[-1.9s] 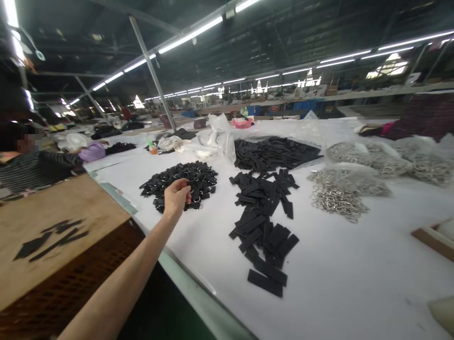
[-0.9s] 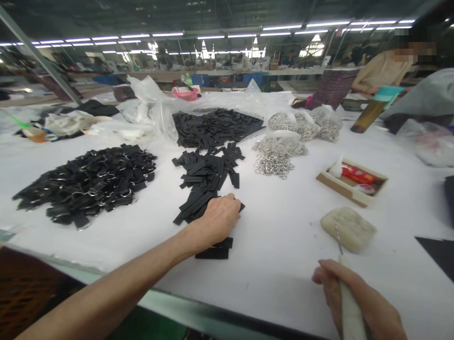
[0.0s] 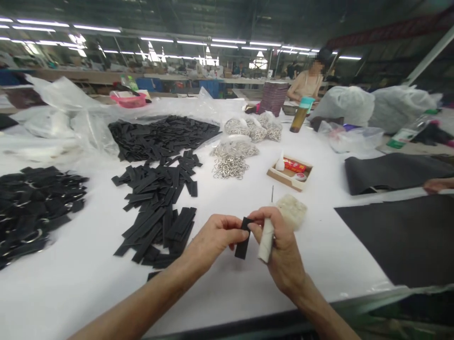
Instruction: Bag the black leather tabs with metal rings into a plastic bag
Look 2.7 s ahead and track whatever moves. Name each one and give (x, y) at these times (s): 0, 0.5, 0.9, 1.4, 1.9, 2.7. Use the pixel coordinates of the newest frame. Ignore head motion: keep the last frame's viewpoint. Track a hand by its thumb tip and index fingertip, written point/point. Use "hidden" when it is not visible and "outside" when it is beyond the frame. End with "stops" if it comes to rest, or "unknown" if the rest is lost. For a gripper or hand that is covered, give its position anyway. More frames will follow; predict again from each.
black leather strip: (243, 238) (255, 237) (265, 233) (263, 234) (260, 234) (206, 216)
awl with white handle: (267, 234) (322, 254) (359, 235) (343, 216) (343, 217) (322, 234)
left hand: (249, 235)/(251, 239) (266, 231)/(263, 236) (272, 228)/(268, 229) (271, 232)/(270, 236) (269, 229)/(266, 231) (211, 214)/(211, 216)
right hand: (255, 224)/(254, 219) (294, 240)/(296, 227) (326, 215)/(327, 222) (316, 202)/(322, 217) (316, 204)/(321, 219) (297, 221)/(296, 218)

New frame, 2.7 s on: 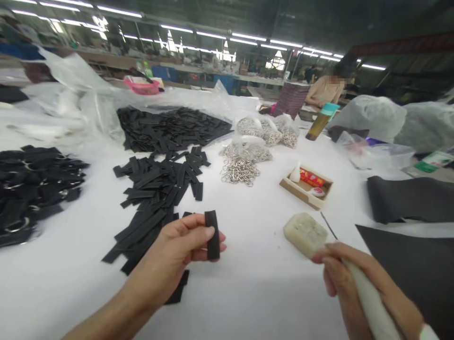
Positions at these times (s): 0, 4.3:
right hand: (325, 258)/(321, 251) (392, 269)/(377, 262)

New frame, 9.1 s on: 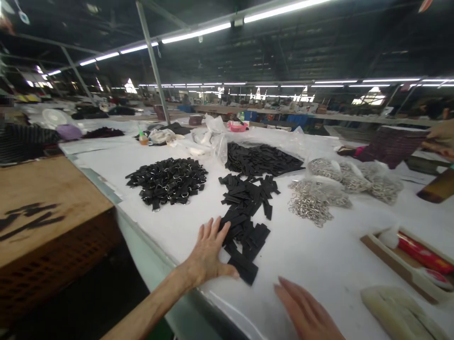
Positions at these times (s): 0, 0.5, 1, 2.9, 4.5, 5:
clear plastic bag with black lettering: hidden hidden hidden (187, 140) (208, 145) (207, 145)
small pile of black leather strips: (247, 217) (246, 207) (246, 206) (251, 200) stops
left hand: (235, 278)/(226, 224) (244, 258)/(235, 219) (243, 252)/(232, 219) unknown

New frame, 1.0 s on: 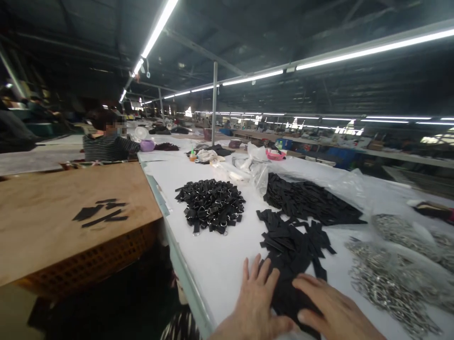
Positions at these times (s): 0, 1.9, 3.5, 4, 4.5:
clear plastic bag with black lettering: hidden (235, 164) (250, 169) stops
small pile of black leather strips: (294, 255) (290, 241) stops
right hand: (309, 309)/(291, 286) (240, 174)/(235, 174) (250, 173)/(253, 172) (247, 176)/(249, 178) unknown

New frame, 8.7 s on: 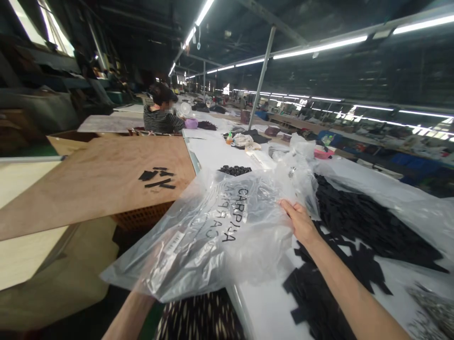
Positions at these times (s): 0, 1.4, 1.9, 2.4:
clear plastic bag with black lettering: (213, 236) (221, 233) (219, 236) (220, 246)
left hand: (181, 237)/(188, 228) (177, 218)/(175, 218) unknown
right hand: (280, 200)/(279, 205) (275, 197)/(279, 199) (284, 231)/(281, 233) (279, 229)/(283, 237)

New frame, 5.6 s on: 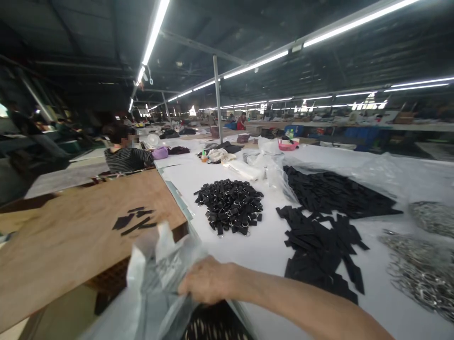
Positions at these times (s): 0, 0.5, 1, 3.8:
clear plastic bag with black lettering: (152, 293) (151, 240) (150, 196) (163, 193)
right hand: (195, 297)/(191, 303) (216, 233)/(220, 213) (218, 244)/(215, 217) (206, 192)/(206, 182)

